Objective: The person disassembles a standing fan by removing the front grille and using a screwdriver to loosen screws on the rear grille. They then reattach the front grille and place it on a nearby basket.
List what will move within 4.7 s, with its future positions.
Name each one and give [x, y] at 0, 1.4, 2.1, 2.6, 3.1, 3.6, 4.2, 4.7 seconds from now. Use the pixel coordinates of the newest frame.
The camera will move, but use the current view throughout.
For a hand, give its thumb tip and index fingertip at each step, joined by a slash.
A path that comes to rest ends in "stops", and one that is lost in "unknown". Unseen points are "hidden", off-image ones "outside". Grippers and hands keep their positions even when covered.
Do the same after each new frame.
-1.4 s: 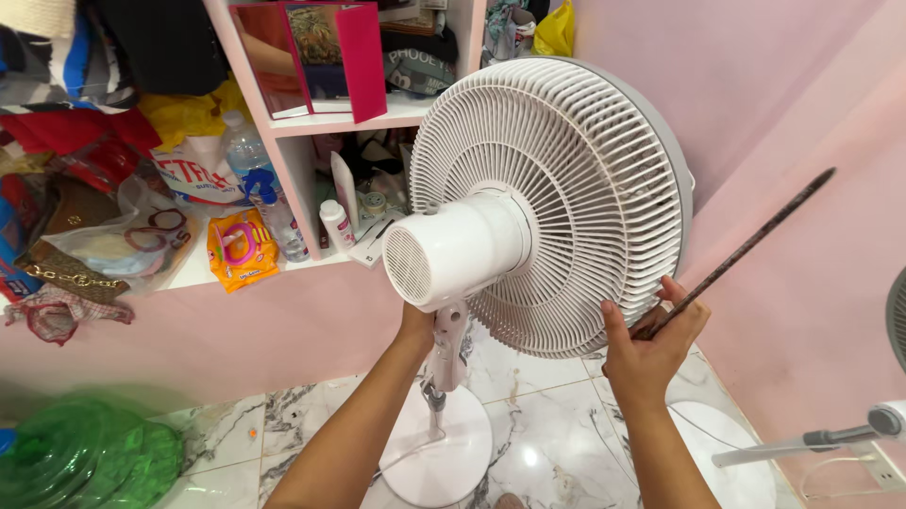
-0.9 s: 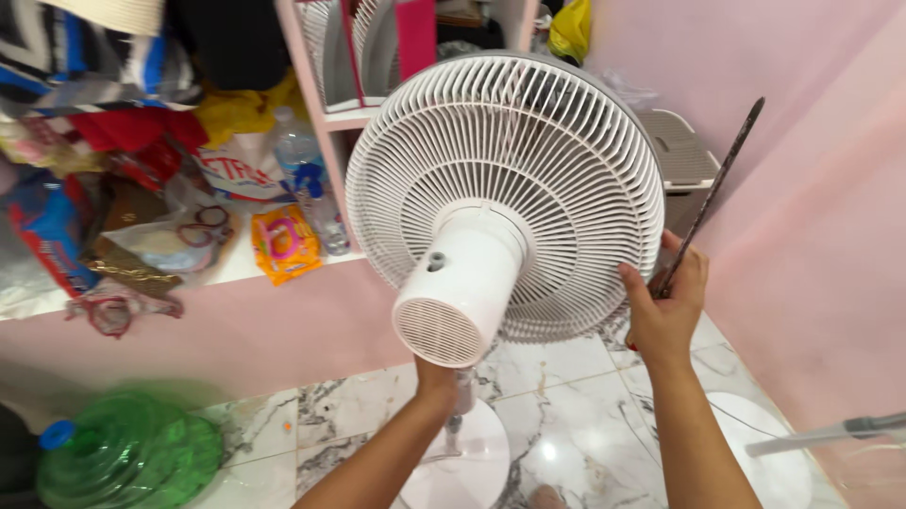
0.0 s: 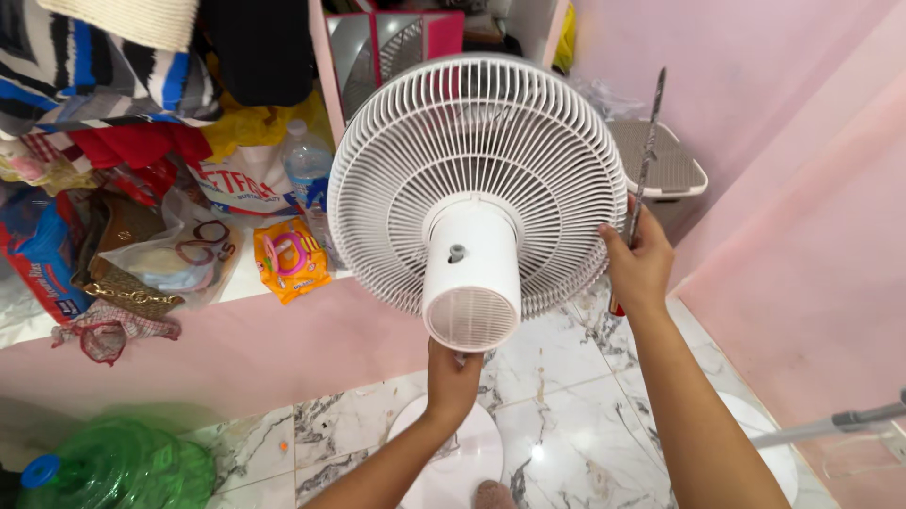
white standing fan: [474, 233] [431, 257] stops
long red-handled screwdriver: [638, 198] [594, 295] [487, 289] [450, 277] [463, 227] [467, 215] [435, 201] [439, 201]
left hand: [482, 344]/[471, 323] [361, 349]/[358, 318] [455, 177]/[462, 158] [430, 135]/[449, 145] [430, 108]/[454, 110] [419, 110]/[452, 110] [409, 114]/[446, 120] [404, 113]/[446, 115]
right hand: [601, 226]/[626, 193] [583, 250]/[586, 188] [489, 303]/[461, 266] [431, 344]/[426, 294] [442, 254]/[440, 224] [456, 251]/[456, 220] [420, 233]/[422, 193] [425, 226]/[429, 190]

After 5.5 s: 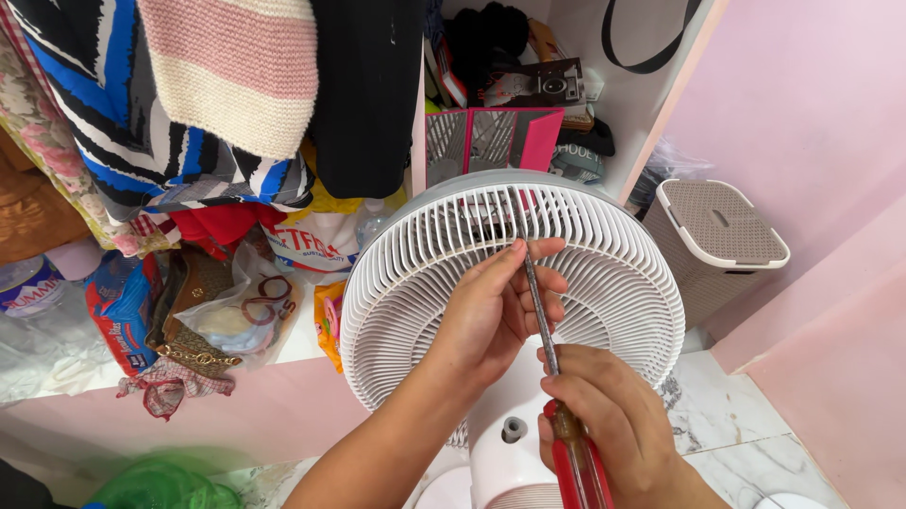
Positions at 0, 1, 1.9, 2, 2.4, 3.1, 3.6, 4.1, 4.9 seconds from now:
long red-handled screwdriver: [552, 361] [554, 358] [555, 351] [554, 350] [556, 336] [553, 336] [559, 326] [563, 332] [562, 338]
left hand: [513, 244]/[560, 248] [516, 248]/[561, 249] [516, 247]/[555, 251] [515, 246]/[554, 252] [514, 248]/[550, 249] [515, 243]/[539, 250] [523, 238]/[534, 248] [523, 237]/[542, 249] [519, 237]/[545, 248]
right hand: [540, 403]/[556, 376] [553, 404]/[555, 376] [552, 382]/[560, 360] [552, 382]/[559, 357] [552, 366]/[561, 325] [537, 338]/[562, 316] [540, 306]/[572, 310] [542, 316]/[563, 303] [569, 368]/[542, 315]

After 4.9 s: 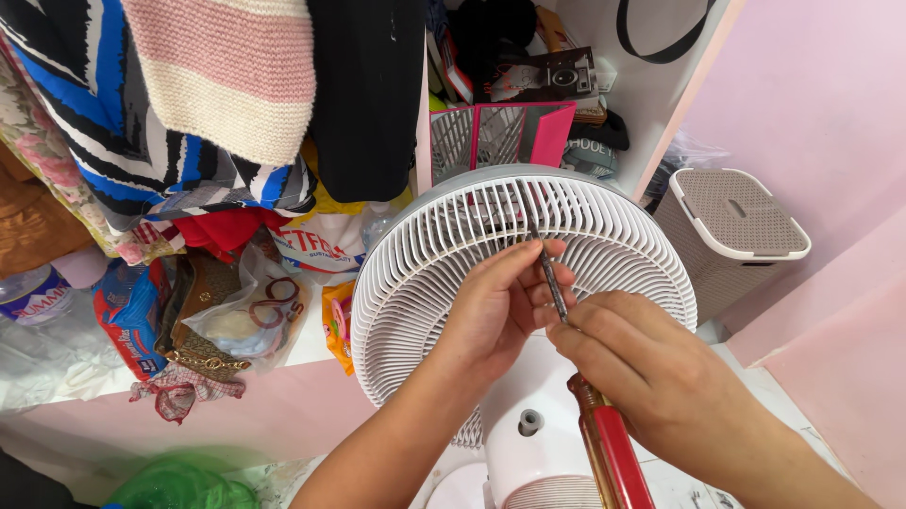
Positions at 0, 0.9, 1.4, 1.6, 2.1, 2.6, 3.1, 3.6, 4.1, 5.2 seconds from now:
long red-handled screwdriver: [578, 353] [575, 349] [573, 352] [573, 354] [574, 359] [578, 364] [570, 373] [579, 374] [574, 375] [572, 377]
right hand: [586, 387]/[556, 332] [555, 357]/[570, 335] [570, 387]/[564, 347] [554, 361]/[591, 339] [559, 376]/[575, 341] [553, 358]/[579, 326] [559, 370]/[565, 330] [553, 344]/[562, 329] [561, 370]/[561, 334] [564, 374]/[556, 324]

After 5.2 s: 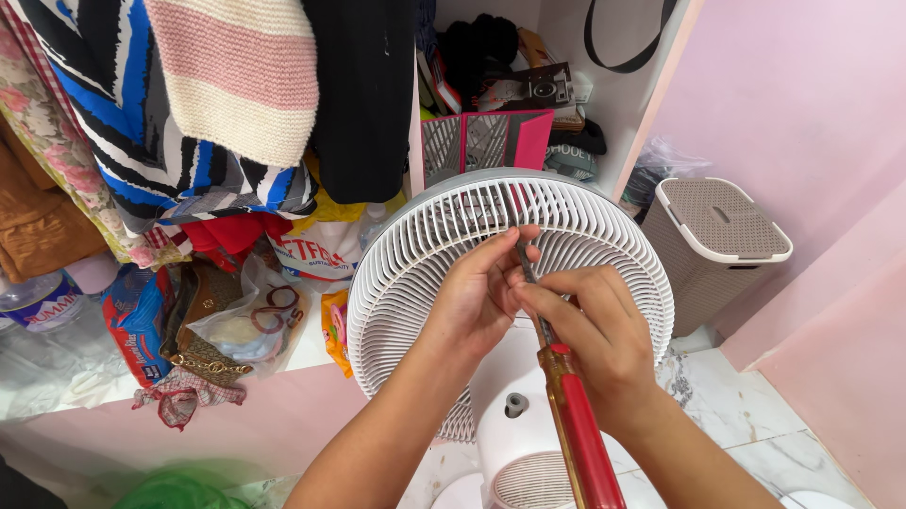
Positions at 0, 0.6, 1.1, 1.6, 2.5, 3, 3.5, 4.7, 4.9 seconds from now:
right hand: [540, 333]/[529, 283] [529, 314]/[527, 282] [539, 328]/[522, 287] [521, 308]/[540, 289] [523, 310]/[532, 289] [531, 304]/[550, 293] [534, 315]/[541, 289] [532, 315]/[541, 292] [519, 322]/[531, 298]

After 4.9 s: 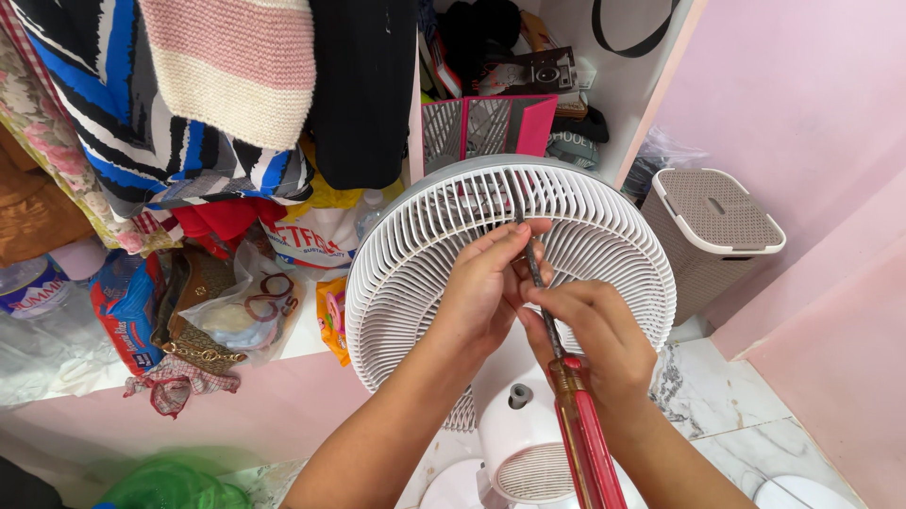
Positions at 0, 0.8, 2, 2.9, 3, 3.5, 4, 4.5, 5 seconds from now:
long red-handled screwdriver: [555, 339] [558, 333] [558, 331] [556, 329] [555, 328] [557, 324] [567, 323] [561, 324] [576, 325]
left hand: [523, 226]/[548, 227] [515, 224]/[541, 222] [508, 226]/[536, 240] [486, 169]/[497, 170] [489, 169]/[498, 168] [494, 166]/[499, 169] [496, 159]/[491, 167] stops
right hand: [525, 312]/[539, 288] [528, 293]/[547, 284] [536, 291]/[538, 270] [540, 301]/[537, 278] [539, 301]/[535, 275] [532, 286]/[532, 261] [537, 282]/[527, 265] [514, 286]/[525, 261] [534, 269]/[550, 270]

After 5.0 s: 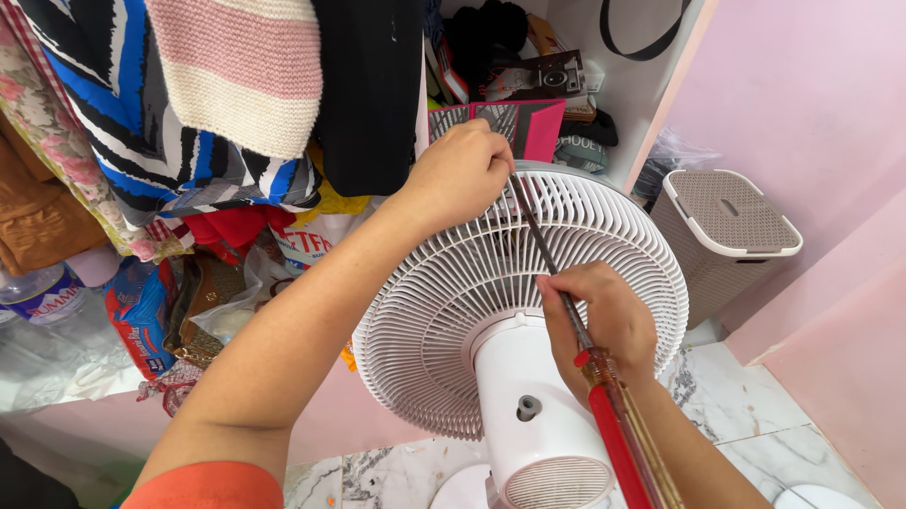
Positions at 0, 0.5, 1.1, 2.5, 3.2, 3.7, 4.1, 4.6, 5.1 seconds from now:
long red-handled screwdriver: [583, 336] [570, 339] [564, 340] [726, 381] [732, 396] outside outside outside outside
left hand: [500, 163]/[503, 173] [501, 159]/[503, 168] [501, 174]/[502, 174] [485, 339]/[489, 333] [402, 430]/[411, 423] outside outside outside outside
right hand: [540, 280]/[556, 281] [540, 293]/[543, 272] [536, 297]/[533, 270] [692, 334]/[690, 320] [718, 439]/[712, 426] outside outside outside outside

